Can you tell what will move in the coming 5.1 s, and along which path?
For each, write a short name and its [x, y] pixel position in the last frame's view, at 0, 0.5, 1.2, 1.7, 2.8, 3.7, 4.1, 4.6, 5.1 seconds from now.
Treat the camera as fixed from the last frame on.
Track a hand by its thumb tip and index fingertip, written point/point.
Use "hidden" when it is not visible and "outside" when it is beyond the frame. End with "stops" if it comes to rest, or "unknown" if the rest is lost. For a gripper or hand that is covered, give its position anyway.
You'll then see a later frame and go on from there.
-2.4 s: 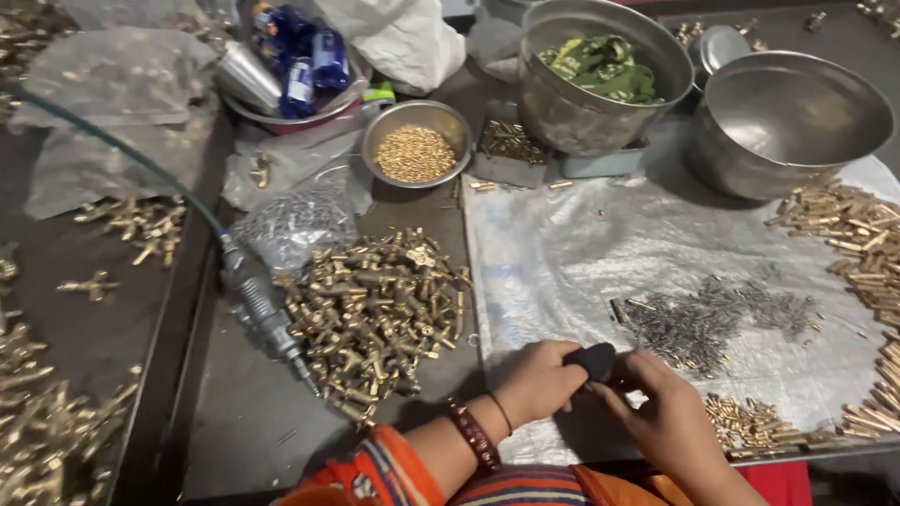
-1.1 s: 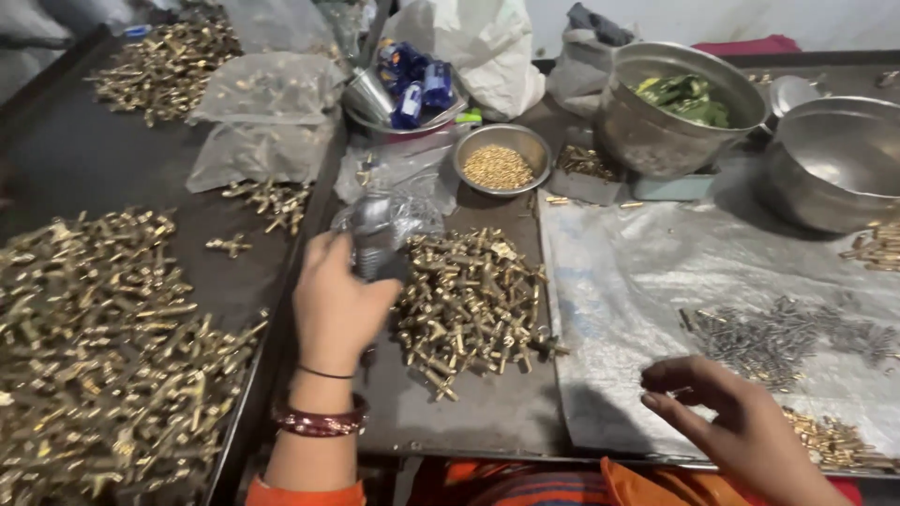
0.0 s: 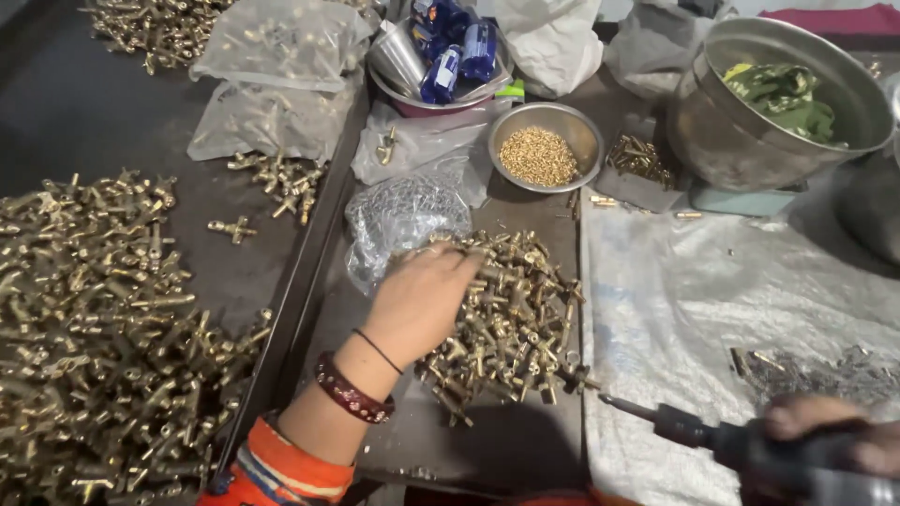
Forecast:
black and grey electric screwdriver: [787, 458] [740, 422] [721, 404] [710, 376] [691, 420] [722, 405] [733, 406] [727, 409] [681, 421]
brass valve fitting: hidden [537, 345] [551, 328] [529, 335] [256, 235] [256, 235] [256, 235] [256, 235] hidden
brass valve fitting: hidden hidden hidden hidden hidden [544, 359] [547, 355] [555, 377] [232, 260]
left hand: [443, 288]/[476, 254] [548, 327]/[546, 333] [550, 295]/[576, 332] [528, 324]/[556, 322] [482, 264]/[498, 220] [549, 315]/[564, 345] [547, 303]/[569, 331] [544, 338]/[574, 332] [450, 277]/[450, 221]
right hand: [863, 450]/[781, 427] [766, 410]/[727, 376] [684, 422]/[701, 366] [688, 383]/[679, 334] [620, 434]/[634, 377] [677, 422]/[690, 363] [685, 417]/[700, 365] [689, 427]/[693, 367] [631, 435]/[653, 380]

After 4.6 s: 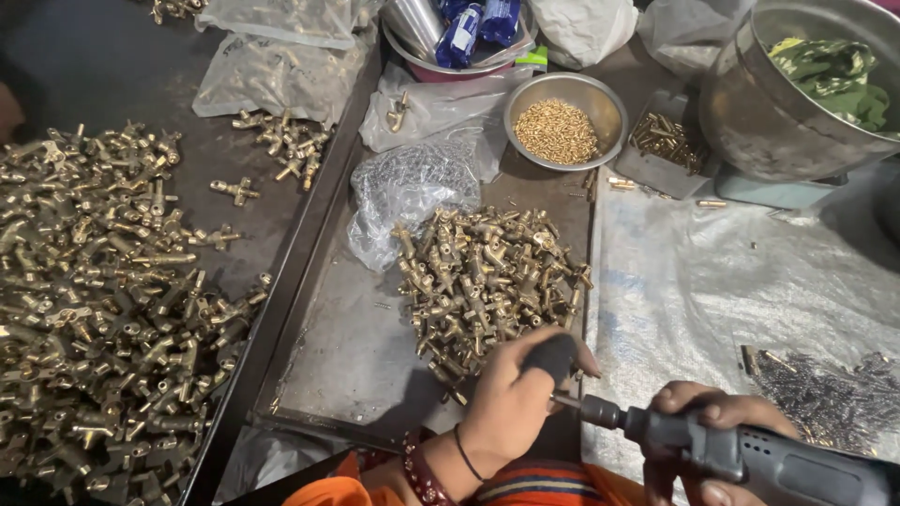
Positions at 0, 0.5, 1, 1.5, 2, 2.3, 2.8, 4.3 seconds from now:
black and grey electric screwdriver: [745, 457] [690, 460] [674, 451] [694, 454] [720, 482] [715, 494] outside [675, 503]
brass valve fitting: [553, 396] [201, 252] [201, 252] [201, 252] [201, 252] [201, 252] [201, 252] hidden
brass valve fitting: hidden hidden [419, 284] [507, 361] [531, 384] [527, 395] [520, 415] hidden
left hand: [545, 364]/[579, 361] [443, 286]/[445, 223] [413, 302]/[419, 261] [495, 335]/[510, 333] [530, 362]/[543, 347] [542, 360]/[552, 394] [524, 367]/[550, 402] [424, 327]/[438, 314]
right hand: [705, 482]/[714, 412] [635, 476]/[663, 418] [621, 473]/[650, 415] [640, 469]/[667, 412] [661, 497]/[691, 433] [652, 504]/[682, 452] outside/[694, 451] outside/[647, 458]

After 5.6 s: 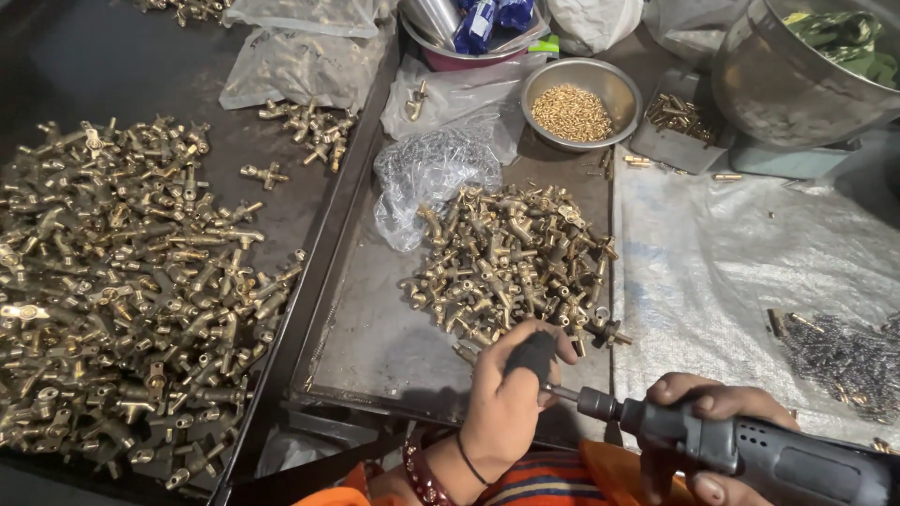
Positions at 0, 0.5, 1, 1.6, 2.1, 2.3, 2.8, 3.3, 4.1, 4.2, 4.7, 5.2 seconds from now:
black and grey electric screwdriver: [745, 447] [718, 441] [712, 439] [733, 457] [688, 481] [660, 478] [729, 473] [708, 478] [627, 474] [627, 474] [626, 468] [676, 477]
brass valve fitting: [543, 388] [203, 212] hidden hidden hidden hidden hidden hidden hidden hidden hidden hidden
brass valve fitting: hidden hidden [472, 331] [533, 370] [535, 388] [540, 397] [531, 385] [532, 394] [541, 403] [539, 403] hidden hidden
left hand: [542, 343]/[566, 359] [404, 269]/[413, 235] [472, 325]/[489, 291] [537, 321]/[561, 363] [559, 351]/[586, 380] [564, 355]/[583, 386] [551, 341]/[582, 378] [553, 348]/[574, 376] [576, 376]/[593, 404] [580, 373]/[592, 405] [409, 292]/[418, 256] [430, 302]/[445, 291]
right hand: [699, 476]/[709, 407] [672, 466]/[690, 400] [660, 462]/[682, 399] [674, 482]/[702, 412] [720, 496]/[699, 485] [689, 503]/[687, 490] [773, 459]/[720, 436] [750, 474]/[712, 458] [668, 504]/[641, 491] [674, 505]/[647, 494] [662, 498]/[646, 482] [688, 480]/[660, 461]

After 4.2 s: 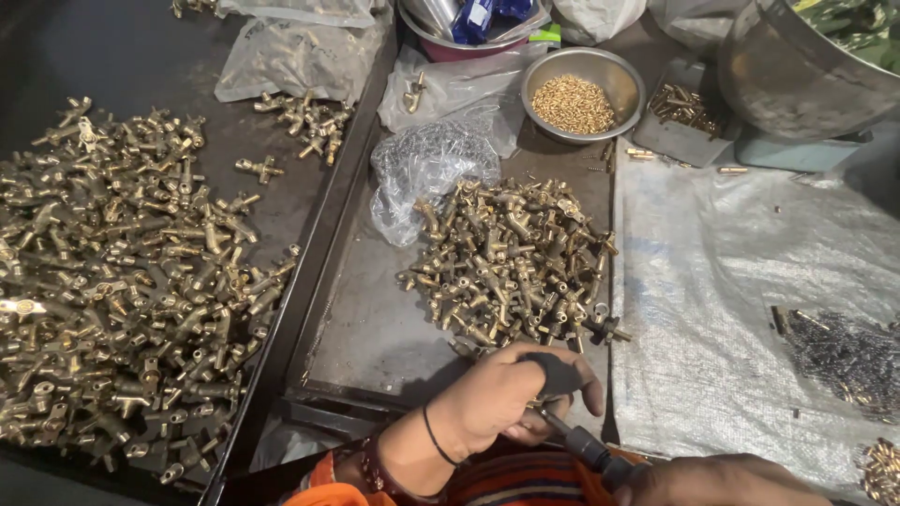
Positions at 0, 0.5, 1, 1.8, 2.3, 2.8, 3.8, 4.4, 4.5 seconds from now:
black and grey electric screwdriver: [626, 475] [624, 469] [675, 479] [723, 473] [748, 437] [735, 414] [696, 363] [669, 320] [661, 312]
brass valve fitting: hidden hidden [424, 319] [528, 377] [534, 379] [432, 251] [256, 55] stops
left hand: [578, 374]/[590, 407] [407, 290]/[416, 253] [429, 299]/[444, 288] [538, 329]/[559, 362] [530, 356]/[568, 350] [386, 252]/[426, 214] [408, 278]/[419, 252] [442, 266]/[458, 256] [459, 270]/[477, 277]
right hand: outside/[645, 496] [660, 500]/[644, 485] [687, 482]/[659, 462] [753, 466]/[705, 439] [709, 464]/[708, 386] [698, 442]/[699, 376] [654, 390]/[666, 330] [613, 357]/[631, 294] [606, 346]/[629, 282]

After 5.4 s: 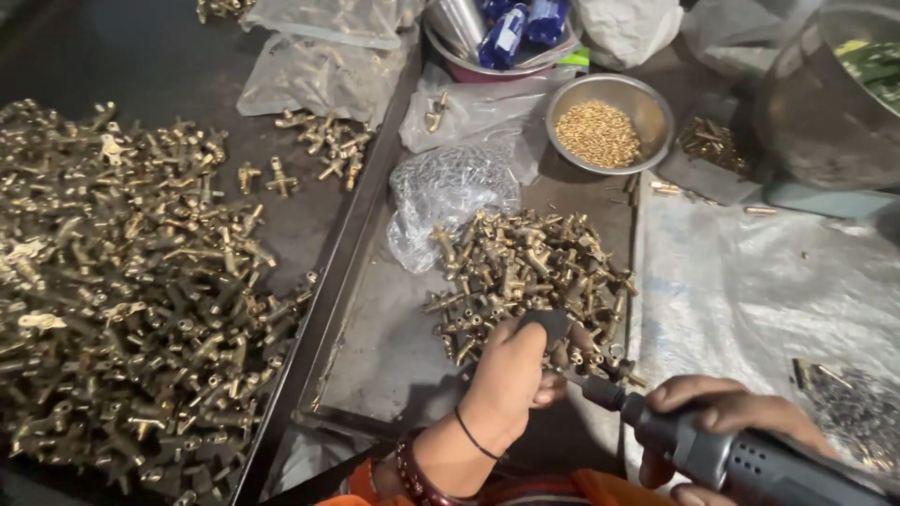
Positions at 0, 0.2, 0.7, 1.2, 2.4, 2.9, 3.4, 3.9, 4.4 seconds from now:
black and grey electric screwdriver: [738, 461] [728, 442] [733, 430] [762, 402] [812, 422] [793, 432] [785, 450] [804, 470] [768, 474]
brass valve fitting: [553, 360] [560, 349] [576, 374] hidden hidden hidden hidden hidden hidden
left hand: [547, 329]/[575, 345] [551, 332]/[579, 337] [565, 350]/[590, 352] [404, 329]/[404, 297] [564, 341]/[584, 336] [556, 340]/[586, 337] [552, 355]/[569, 333] [553, 364]/[570, 348] [558, 353]/[581, 383]
right hand: [675, 487]/[701, 420] [697, 473]/[706, 408] [737, 436]/[693, 409] [710, 424]/[733, 365] [762, 463]/[792, 381] [729, 460]/[751, 386] [723, 471]/[745, 397] [736, 494]/[757, 418] [706, 498]/[721, 420]

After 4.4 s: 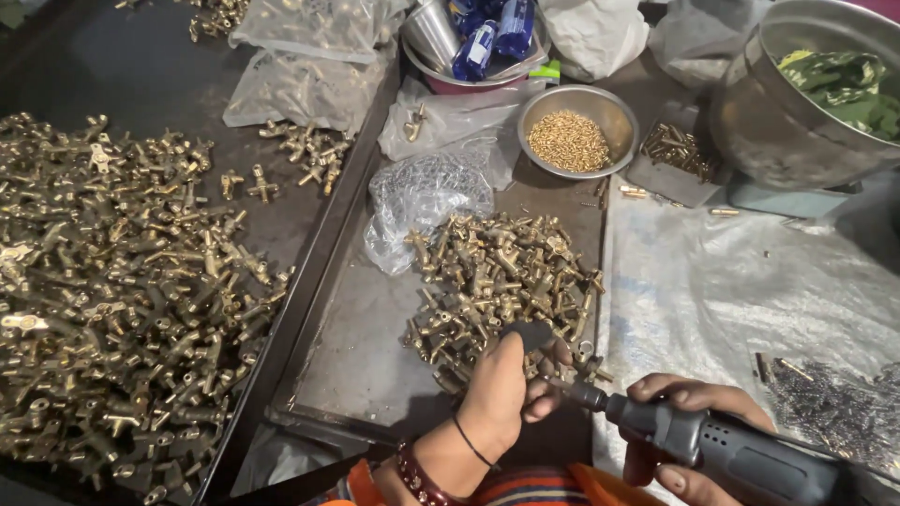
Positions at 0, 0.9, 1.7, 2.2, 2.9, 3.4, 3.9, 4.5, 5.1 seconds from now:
black and grey electric screwdriver: [717, 444] [735, 407] [713, 417] [689, 415] [684, 427] [700, 453] [714, 418] [704, 427] [720, 443]
brass valve fitting: [539, 367] [551, 373] [424, 298] [251, 223] stops
brass valve fitting: hidden hidden hidden hidden [419, 309] [524, 375] [520, 380] [525, 401] [521, 384]
left hand: [536, 333]/[556, 362] [530, 368]/[559, 343] [422, 287]/[440, 281] [428, 314]/[425, 295] [414, 283]/[435, 268] [524, 342]/[542, 368] [516, 340]/[544, 355] [522, 370]/[553, 361] [523, 350]/[541, 368]
right hand: [659, 467]/[678, 394] [710, 407]/[683, 364] [666, 427]/[659, 375] [637, 432]/[639, 379] [628, 449]/[634, 388] [641, 467]/[662, 402] [678, 440]/[666, 378] [674, 449]/[654, 385] [688, 476]/[680, 398]

